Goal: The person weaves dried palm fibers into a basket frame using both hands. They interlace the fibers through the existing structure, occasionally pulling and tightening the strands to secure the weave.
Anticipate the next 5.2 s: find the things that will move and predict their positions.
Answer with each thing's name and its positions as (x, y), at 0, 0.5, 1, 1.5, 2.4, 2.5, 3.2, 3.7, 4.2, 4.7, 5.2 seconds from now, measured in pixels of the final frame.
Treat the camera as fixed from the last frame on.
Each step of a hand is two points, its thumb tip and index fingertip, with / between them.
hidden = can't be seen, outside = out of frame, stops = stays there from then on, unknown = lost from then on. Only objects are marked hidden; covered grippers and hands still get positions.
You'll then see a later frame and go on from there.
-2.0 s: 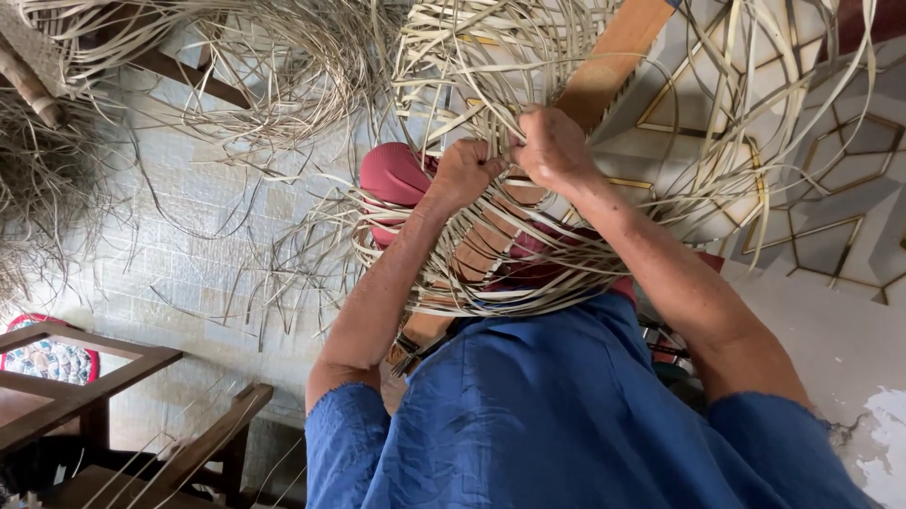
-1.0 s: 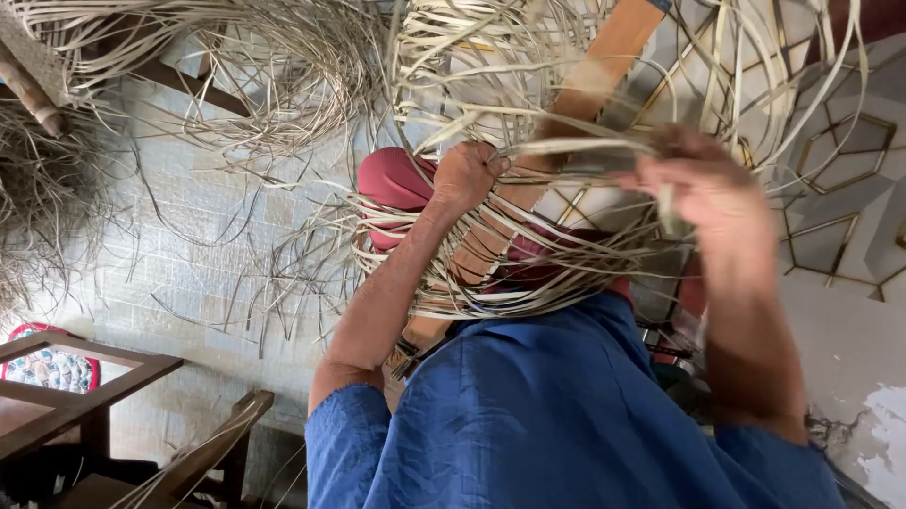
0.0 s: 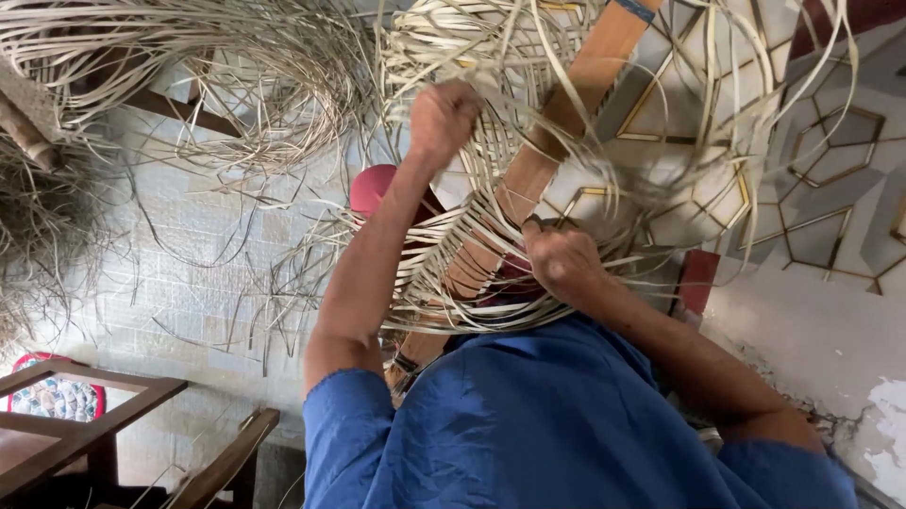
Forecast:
woven bunch of dried palm fibers: (488, 198) (488, 214) (487, 211) (487, 211) (478, 217) (477, 215) (483, 208) stops
left hand: (477, 111)/(483, 118) (491, 193)/(471, 200) (489, 188)/(471, 201) (485, 177)/(467, 189) unknown
right hand: (523, 245)/(536, 250) (509, 187)/(507, 186) (506, 177)/(501, 174) (494, 194)/(498, 191) (487, 205)/(488, 210) (490, 201)/(481, 194) (505, 164)/(495, 168) (509, 169)/(500, 177) (493, 139)/(503, 140) (468, 165)/(467, 155) (472, 139)/(473, 144)

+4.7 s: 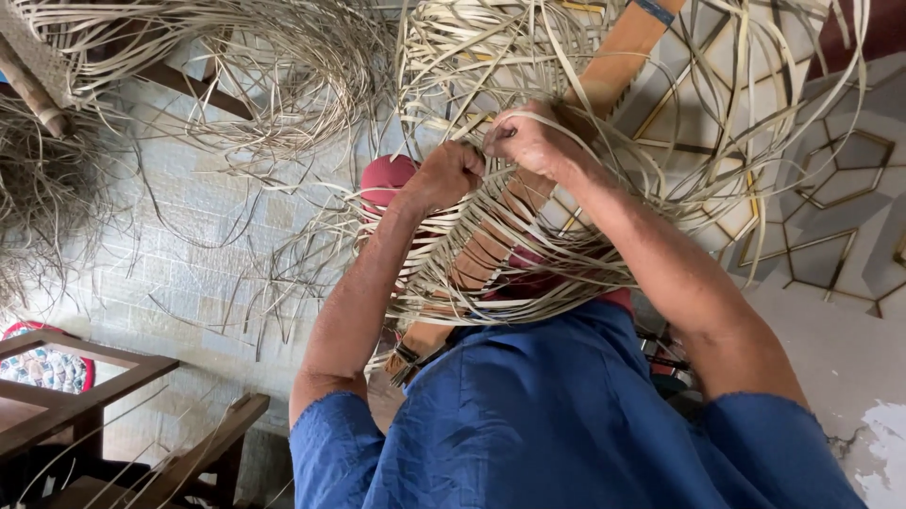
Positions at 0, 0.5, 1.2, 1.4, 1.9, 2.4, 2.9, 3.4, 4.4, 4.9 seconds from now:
left hand: (465, 186)/(482, 188) (467, 173)/(480, 186) (487, 177)/(489, 180) (489, 179)/(489, 182) (490, 177)/(489, 178) (492, 178)/(489, 179) (490, 184)/(481, 185) (490, 178)/(483, 184) (499, 178)/(478, 182) (497, 175)/(483, 183)
right hand: (482, 153)/(482, 143) (489, 126)/(490, 130) (497, 200)/(510, 203) (499, 212)/(514, 208) (504, 190)/(506, 191) (502, 206)/(506, 204) (511, 135)/(492, 128) (500, 142)/(499, 147) (560, 170)/(564, 140) (523, 200)/(522, 198)

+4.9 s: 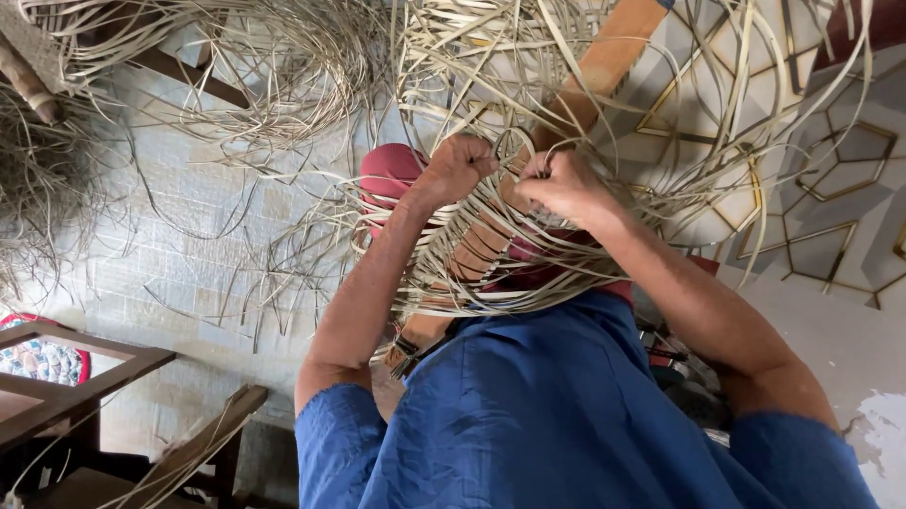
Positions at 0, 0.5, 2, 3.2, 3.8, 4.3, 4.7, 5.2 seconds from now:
left hand: (496, 165)/(482, 173) (497, 170)/(477, 173) (503, 161)/(478, 167) (506, 161)/(484, 170) (506, 157)/(492, 163) (507, 160)/(489, 134) (508, 155)/(504, 157) (506, 155)/(504, 154)
right hand: (523, 190)/(522, 188) (518, 139)/(511, 128) (533, 169)/(543, 169) (523, 148)/(513, 138) (522, 143)/(522, 129) (510, 149)/(519, 145) (528, 115)/(536, 115) (509, 139)/(518, 144)

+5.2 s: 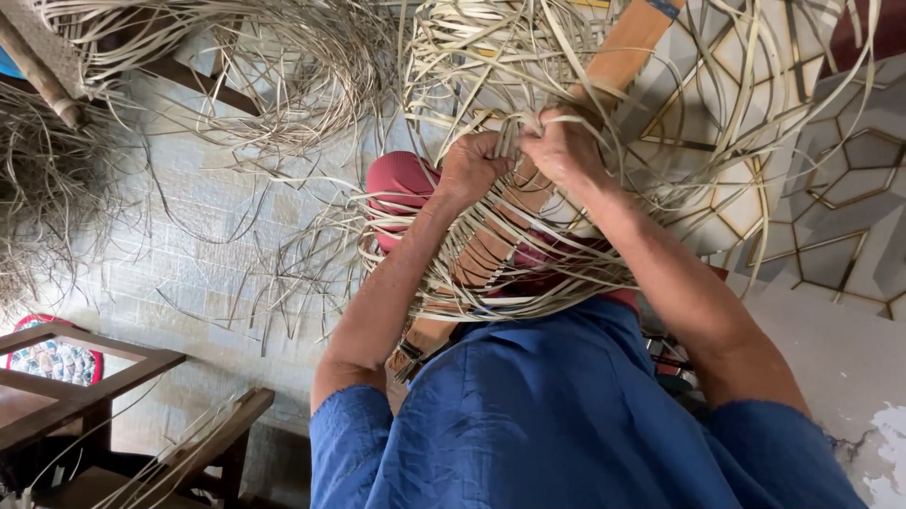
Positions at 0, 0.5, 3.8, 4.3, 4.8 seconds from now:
right hand: (515, 146)/(524, 151) (531, 184)/(557, 182) (725, 140)/(730, 93) (520, 149)/(521, 153) (532, 158)/(530, 164)

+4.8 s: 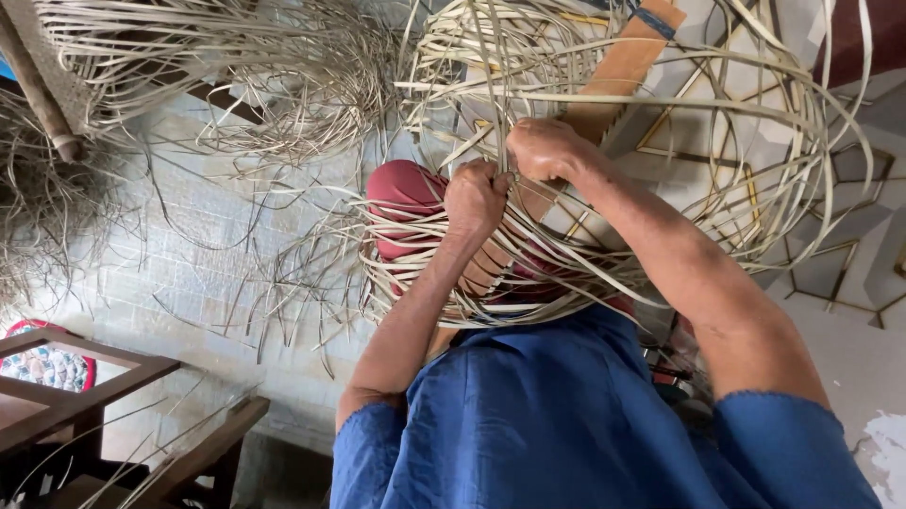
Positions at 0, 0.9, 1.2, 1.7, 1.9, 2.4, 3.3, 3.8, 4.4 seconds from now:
left hand: (511, 181)/(499, 188) (511, 164)/(499, 179) (510, 155)/(511, 175) outside/(23, 418) (120, 230)/(71, 286) (497, 177)/(486, 182) (489, 179)/(497, 178) (493, 174)/(502, 174) (493, 172)/(491, 182)
right hand: (533, 164)/(531, 169) (525, 163)/(533, 163) (517, 180)/(516, 181) (509, 186)/(507, 188) (525, 142)/(514, 143) (488, 160)/(495, 150) (492, 152)/(499, 149) (506, 178)/(526, 185) (522, 204)/(532, 205)

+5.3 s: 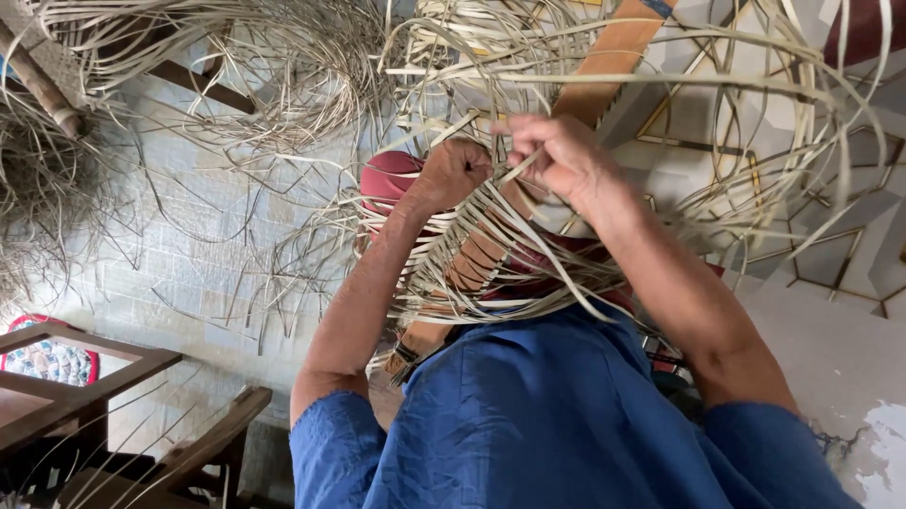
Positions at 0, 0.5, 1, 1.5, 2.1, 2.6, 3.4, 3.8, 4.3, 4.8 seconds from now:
left hand: (489, 167)/(487, 173) (489, 166)/(494, 168) (492, 163)/(485, 174) (498, 160)/(482, 175) (497, 168)/(479, 176) (498, 162)/(488, 173) (500, 158)/(478, 170) (510, 157)/(487, 171) (510, 158)/(482, 170) (510, 165)/(492, 173)
right hand: (514, 132)/(508, 129) (504, 148)/(499, 147) (496, 171)/(508, 179) (512, 173)/(516, 185) (515, 116)/(497, 109) (505, 127)/(513, 140) (515, 143)/(531, 147) (527, 159)/(548, 149) (532, 172)/(537, 178) (529, 117)/(535, 116)

